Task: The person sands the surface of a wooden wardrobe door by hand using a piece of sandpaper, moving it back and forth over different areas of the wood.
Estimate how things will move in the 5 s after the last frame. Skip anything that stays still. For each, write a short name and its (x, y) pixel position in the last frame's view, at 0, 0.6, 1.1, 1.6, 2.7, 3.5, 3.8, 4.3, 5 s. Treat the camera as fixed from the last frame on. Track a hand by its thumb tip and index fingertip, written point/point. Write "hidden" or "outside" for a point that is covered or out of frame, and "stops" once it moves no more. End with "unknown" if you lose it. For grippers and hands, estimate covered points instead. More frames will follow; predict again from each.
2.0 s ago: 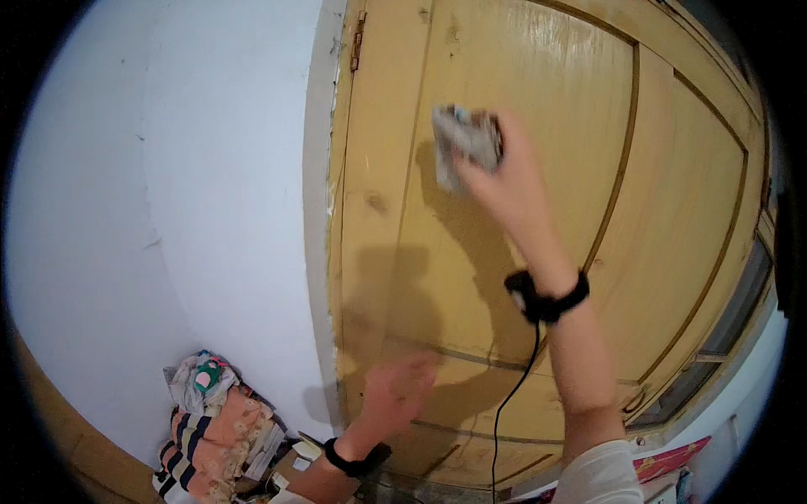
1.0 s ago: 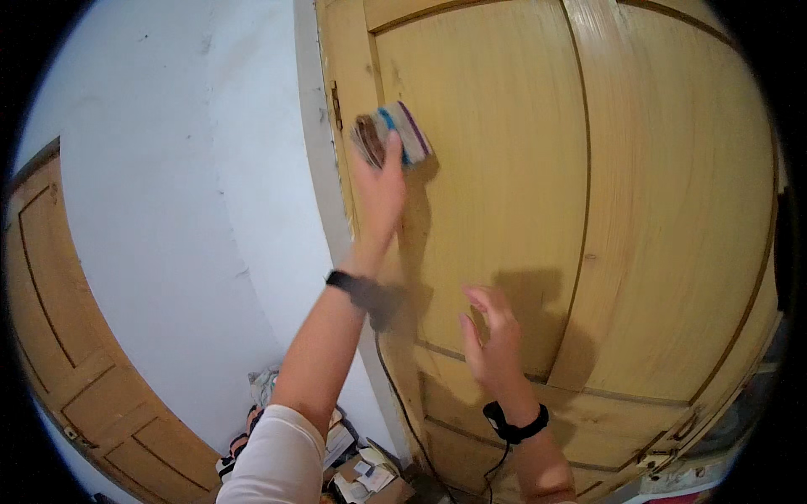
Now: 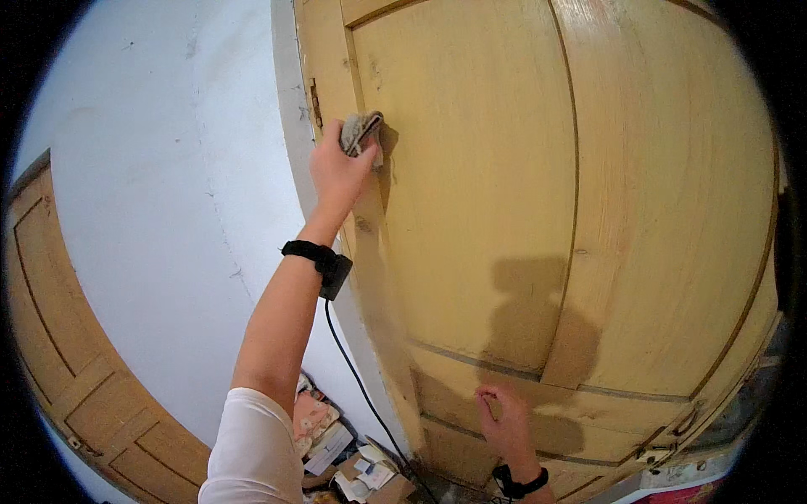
folded grey cloth with blue and purple stripes: (362, 135) (375, 177) (371, 177) (380, 222) (386, 251) (393, 293) (397, 303) (411, 355) (400, 353)
left hand: (373, 139)/(352, 132) (381, 184)/(361, 178) (381, 184)/(363, 175) (388, 232)/(369, 221) (392, 262)/(374, 254) (399, 304)/(382, 299) (404, 311)/(388, 309) (413, 367)/(401, 351) (424, 391)/(401, 354)
right hand: (477, 401)/(480, 393) (476, 414)/(478, 408) (456, 448)/(457, 444) (451, 446)/(451, 442) (471, 454)/(474, 447) (468, 461)/(473, 454) (464, 462)/(469, 456) (455, 446)/(458, 441) (383, 382)/(395, 329)

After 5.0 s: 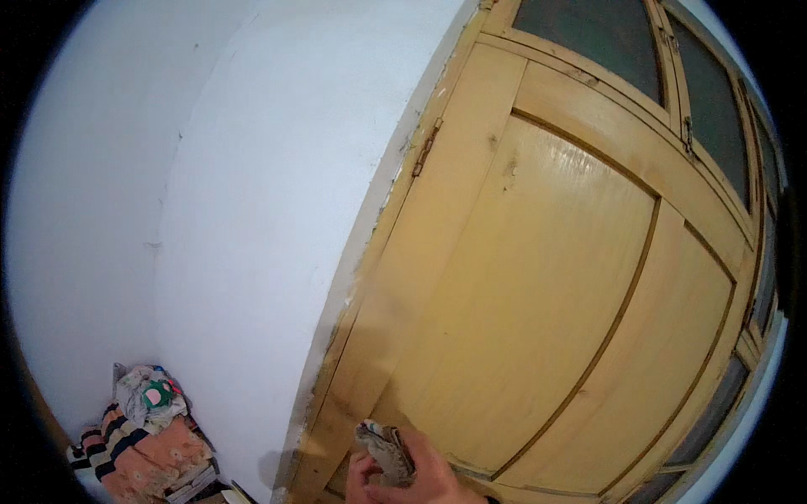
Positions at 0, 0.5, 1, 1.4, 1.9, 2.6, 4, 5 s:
folded grey cloth with blue and purple stripes: (386, 451) (387, 402) (487, 166) (487, 82) (480, 89) (478, 110) (427, 189) (460, 134)
left hand: (405, 489)/(380, 450) (377, 479)/(357, 439) (367, 482)/(366, 457) (372, 487)/(372, 469) (373, 494)/(371, 483) outside/(385, 495) outside/(384, 497) outside/(377, 499)
right hand: (369, 481)/(388, 426) (403, 410)/(380, 379) (499, 184)/(489, 149) (506, 95)/(488, 69) (496, 93)/(479, 76) (497, 119)/(474, 96) (445, 196)/(429, 175) (482, 147)/(463, 120)

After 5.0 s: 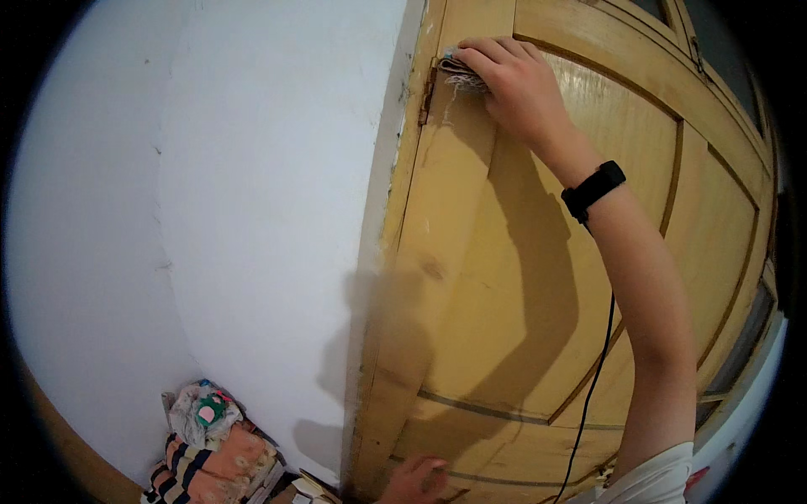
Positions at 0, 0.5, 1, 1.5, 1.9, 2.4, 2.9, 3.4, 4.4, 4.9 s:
folded grey cloth with blue and purple stripes: (462, 71) (435, 132) (462, 104) (432, 172) (442, 157) (432, 186) (431, 194) (433, 180) (427, 217) (406, 275)
right hand: (488, 80)/(461, 54) (458, 140)/(440, 122) (482, 115)/(459, 92) (451, 173)/(437, 157) (462, 161)/(450, 142) (449, 188)/(436, 170) (449, 199)/(441, 181) (450, 188)/(446, 176) (441, 227)/(433, 210) (420, 289)/(414, 272)

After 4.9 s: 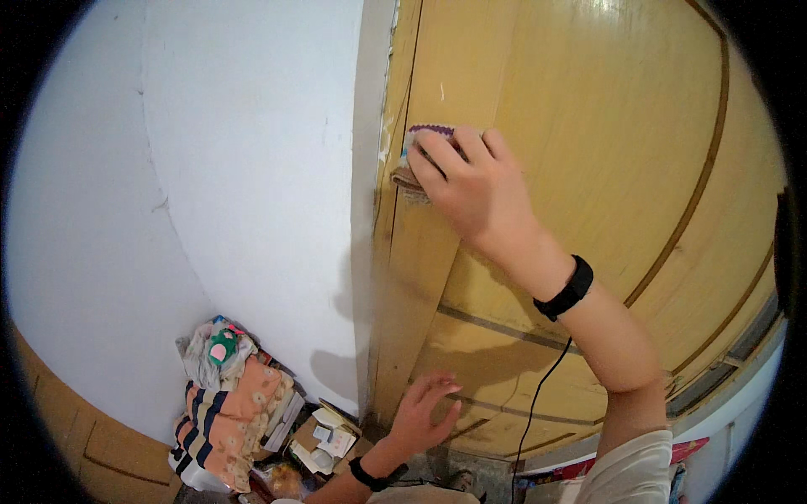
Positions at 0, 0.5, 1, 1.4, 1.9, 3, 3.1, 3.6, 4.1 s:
folded grey cloth with blue and purple stripes: (421, 160) (412, 195) (412, 222) (406, 250) (409, 250) (402, 295) (408, 298) (405, 325) (399, 349)
left hand: (456, 402)/(457, 387) (447, 406)/(446, 389) (439, 406)/(439, 390) (425, 406)/(426, 391) (424, 406)/(423, 392) (411, 413)/(409, 400) (408, 414)/(406, 401) (400, 420)/(398, 410) (394, 422)/(392, 413)
right hand: (439, 177)/(431, 155) (428, 216)/(418, 193) (424, 241)/(413, 217) (415, 270)/(404, 245) (426, 265)/(406, 242) (403, 315)/(393, 293) (399, 322)/(392, 299) (398, 344)/(390, 323) (395, 364)/(396, 338)

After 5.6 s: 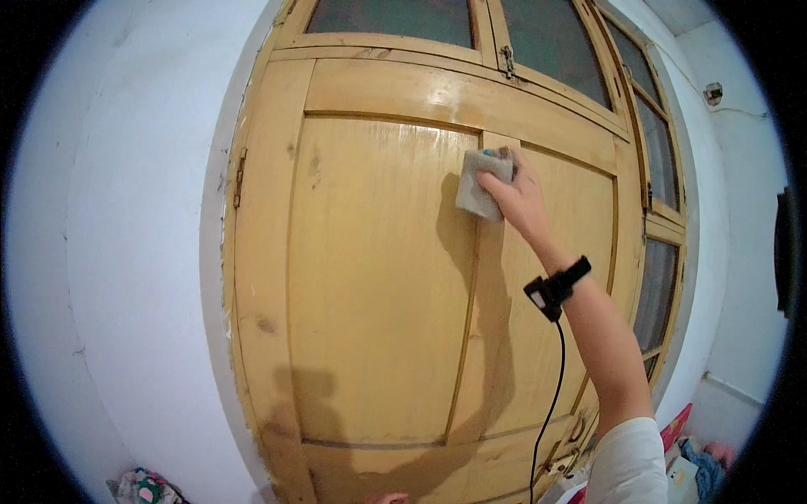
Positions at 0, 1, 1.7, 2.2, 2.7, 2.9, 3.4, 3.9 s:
folded grey cloth with blue and purple stripes: (483, 183) (486, 160) (481, 198) (486, 195) (483, 223) (481, 214) (481, 259) (485, 262)
left hand: outside/(404, 494) (401, 503)/(398, 492) outside outside outside stops
right hand: (481, 177)/(491, 156) (484, 150)/(493, 131) (479, 188)/(485, 165) (482, 185)/(490, 166) (478, 215)/(487, 193) (475, 204)/(484, 180) (479, 252)/(487, 226) (480, 256)/(490, 232)

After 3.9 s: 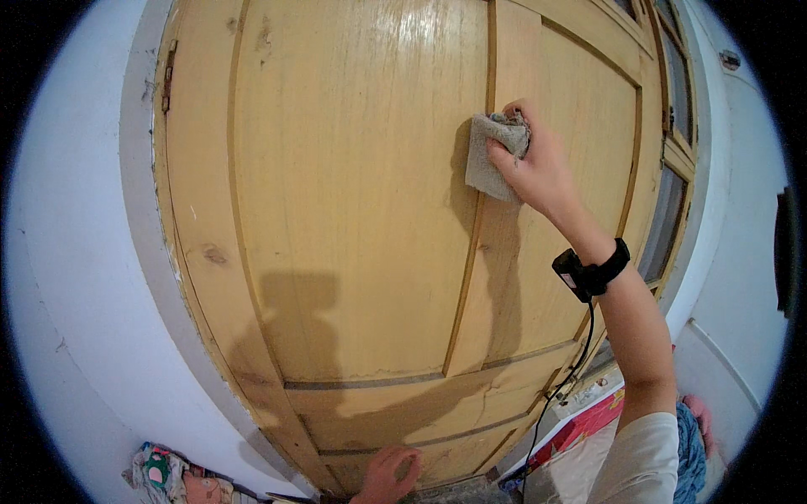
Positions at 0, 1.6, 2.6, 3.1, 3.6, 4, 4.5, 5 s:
folded grey cloth with blue and purple stripes: (496, 155) (469, 286) (454, 332) (452, 339) (445, 363) (420, 409) (468, 357) (463, 36)
left hand: (417, 462)/(413, 453) (413, 468)/(412, 459) (417, 466)/(418, 457) (415, 465)/(416, 456) (409, 467)/(411, 459) (420, 428)/(413, 398) (449, 369)/(465, 327) (460, 56)/(461, 24)
right hand: (490, 147)/(502, 118) (465, 292)/(475, 257) (451, 341)/(462, 311) (448, 352)/(459, 323) (443, 379)/(452, 352) (436, 412)/(431, 389) (486, 402)/(507, 369) (541, 384)/(554, 359)

